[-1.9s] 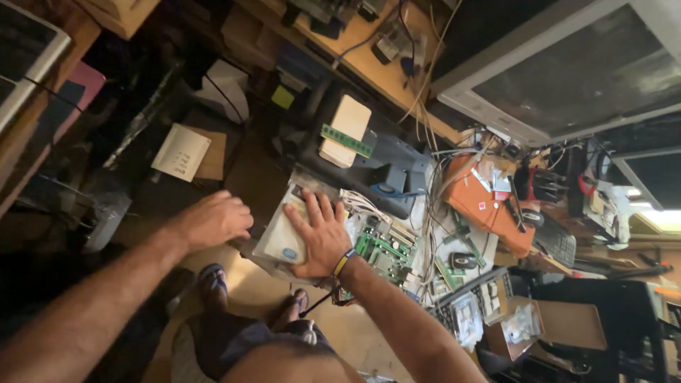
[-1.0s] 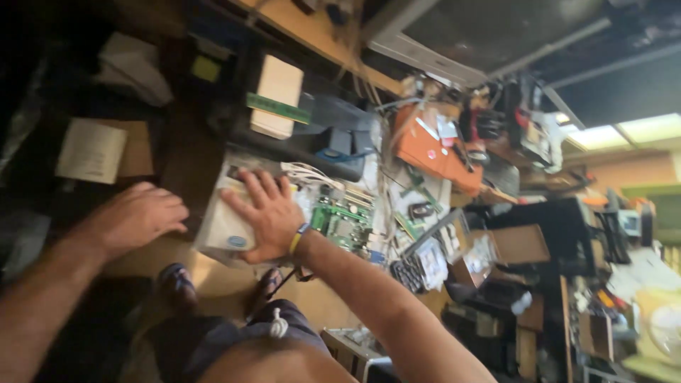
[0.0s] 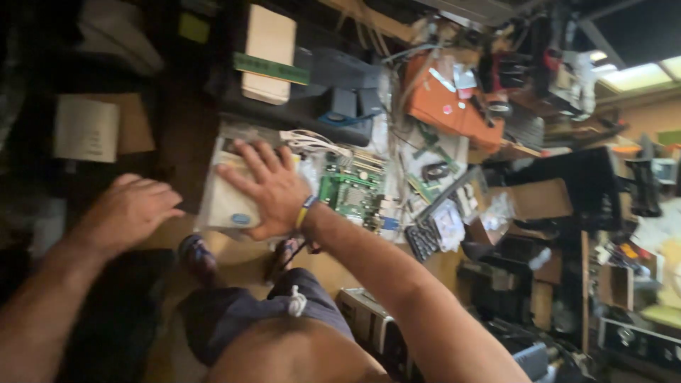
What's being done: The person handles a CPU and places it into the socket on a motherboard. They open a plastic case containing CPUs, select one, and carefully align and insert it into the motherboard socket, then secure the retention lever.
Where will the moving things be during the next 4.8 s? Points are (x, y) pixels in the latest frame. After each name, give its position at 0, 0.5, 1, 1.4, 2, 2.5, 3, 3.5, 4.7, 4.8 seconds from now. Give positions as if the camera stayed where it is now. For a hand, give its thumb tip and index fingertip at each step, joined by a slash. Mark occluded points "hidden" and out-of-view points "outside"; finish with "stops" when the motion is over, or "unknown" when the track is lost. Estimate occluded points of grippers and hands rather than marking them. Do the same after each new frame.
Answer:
black power cord: hidden hidden (118, 304) (162, 281) outside outside outside outside hidden hidden
left hand: (180, 214)/(170, 211) (140, 212)/(121, 194) (129, 320)/(112, 292) (170, 331)/(155, 275) outside outside outside (117, 224)/(101, 202) (308, 283)/(310, 272) (309, 282)/(310, 271)
right hand: (239, 232)/(219, 165) (245, 241)/(219, 169) (239, 206)/(236, 161) (178, 351)/(160, 329) unknown

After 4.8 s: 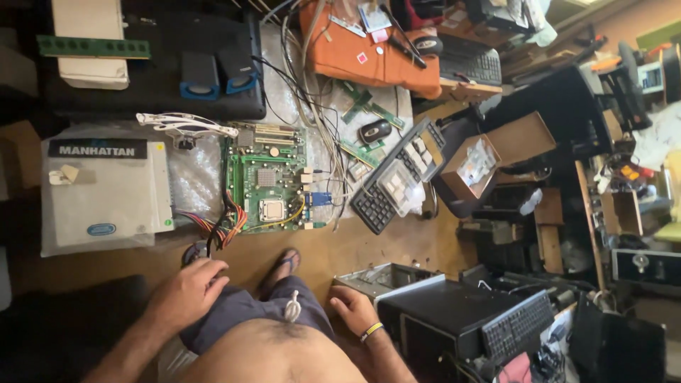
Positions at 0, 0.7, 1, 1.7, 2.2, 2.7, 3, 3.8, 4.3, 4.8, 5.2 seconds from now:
left hand: (225, 280)/(226, 269) (268, 264)/(260, 249) (270, 257)/(262, 238) (255, 240)/(255, 232) (246, 243)/(256, 228) (247, 244)/(255, 235) (252, 244)/(255, 236) (242, 246)/(255, 232) stops
right hand: (332, 300)/(332, 289) (313, 208)/(315, 201) (282, 200)/(289, 190) (278, 200)/(283, 191) (267, 198)/(276, 196) (266, 195)/(267, 192) (283, 207)/(273, 200) (278, 213)/(270, 207) (272, 212)/(264, 210) (281, 202)/(275, 203) (279, 214)/(283, 203)

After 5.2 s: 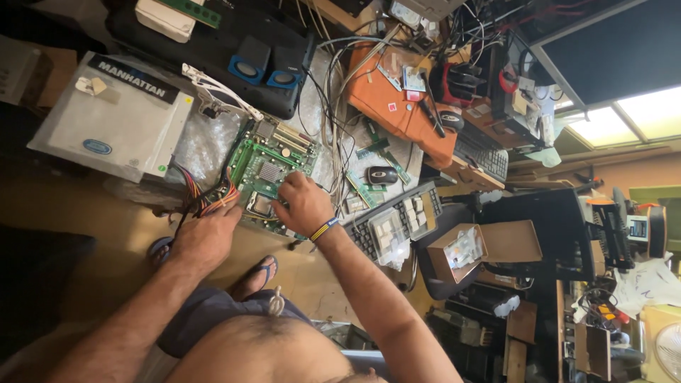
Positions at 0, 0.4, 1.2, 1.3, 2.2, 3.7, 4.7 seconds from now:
left hand: (223, 224)/(239, 217) (219, 226)/(240, 215) (229, 236)/(246, 220) (232, 235)/(247, 220) (252, 225)/(257, 228) (237, 226)/(242, 204) (229, 231)/(239, 209)
right hand: (273, 205)/(280, 197) (280, 211)/(280, 193) (282, 217)/(276, 193) (282, 219)/(280, 190) (292, 202)/(290, 192) (292, 209)/(297, 203) (292, 210)/(297, 205)

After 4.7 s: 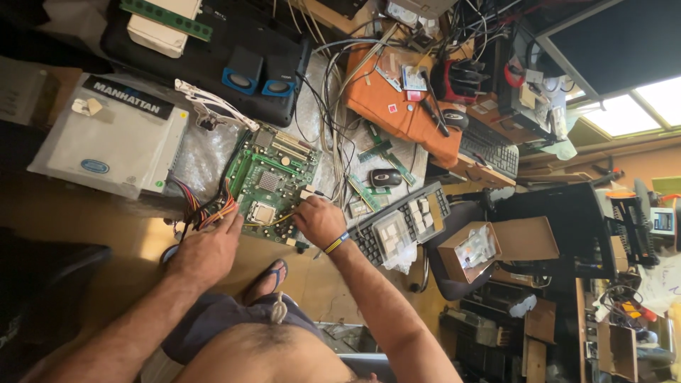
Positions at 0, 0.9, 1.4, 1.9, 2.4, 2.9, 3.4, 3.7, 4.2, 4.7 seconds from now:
yellow and black CPU power cable: (277, 221) (285, 217) (297, 213) (291, 223) (291, 223) (296, 220) (297, 218) (293, 216) stops
left hand: (230, 242)/(240, 219) (255, 266)/(242, 216) (277, 235)/(287, 220) (256, 241)/(258, 230) (265, 214)/(267, 202) (270, 202)/(273, 202) (271, 205)/(272, 189) (269, 201)/(273, 190) (270, 198)/(263, 198) (276, 202)/(270, 197)

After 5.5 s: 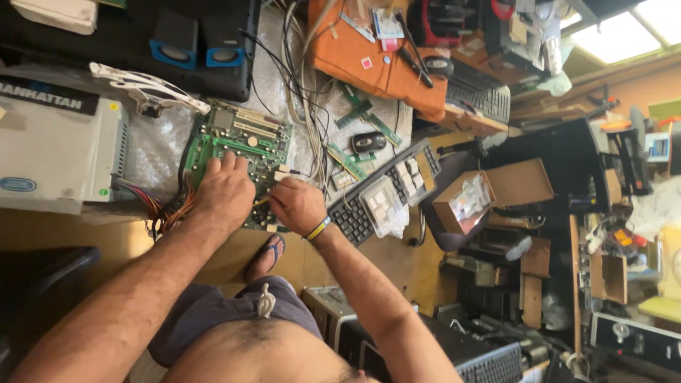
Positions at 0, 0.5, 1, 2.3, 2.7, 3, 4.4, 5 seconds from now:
yellow and black CPU power cable: (261, 201) (218, 284) (193, 240) stops
left hand: (243, 189)/(239, 187) (232, 229)/(234, 222) (147, 266)/(151, 249) (214, 252)/(208, 230) (226, 251)/(217, 227) (233, 239)/(222, 218) (248, 250)/(235, 223) (239, 244)/(219, 217)
right hand: (266, 202)/(270, 200) (227, 289)/(230, 280) (217, 229)/(217, 225) (235, 196)/(231, 194) (239, 195)/(232, 198) (232, 199)/(219, 201) (238, 214)/(227, 204) (238, 201)/(218, 206)

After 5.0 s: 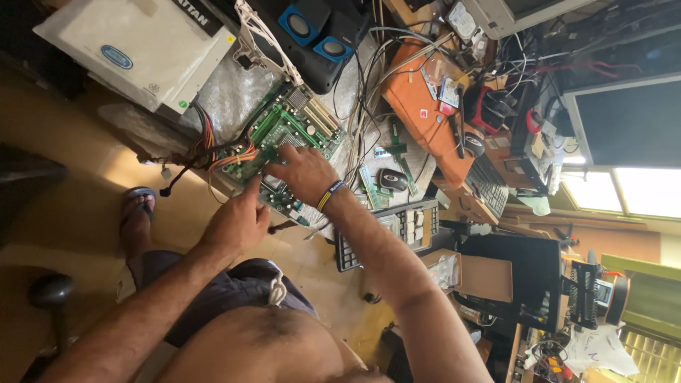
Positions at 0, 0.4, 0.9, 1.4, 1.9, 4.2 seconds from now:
left hand: (268, 210)/(261, 177) (269, 207)/(263, 179) (275, 206)/(271, 181) (277, 205)/(270, 178) (269, 204)/(261, 179) (213, 227)/(217, 204)
right hand: (284, 172)/(265, 167) (286, 173)/(264, 170) (285, 176)/(277, 173) (287, 173)/(265, 168) (283, 170)/(260, 171) (364, 236)/(373, 217)

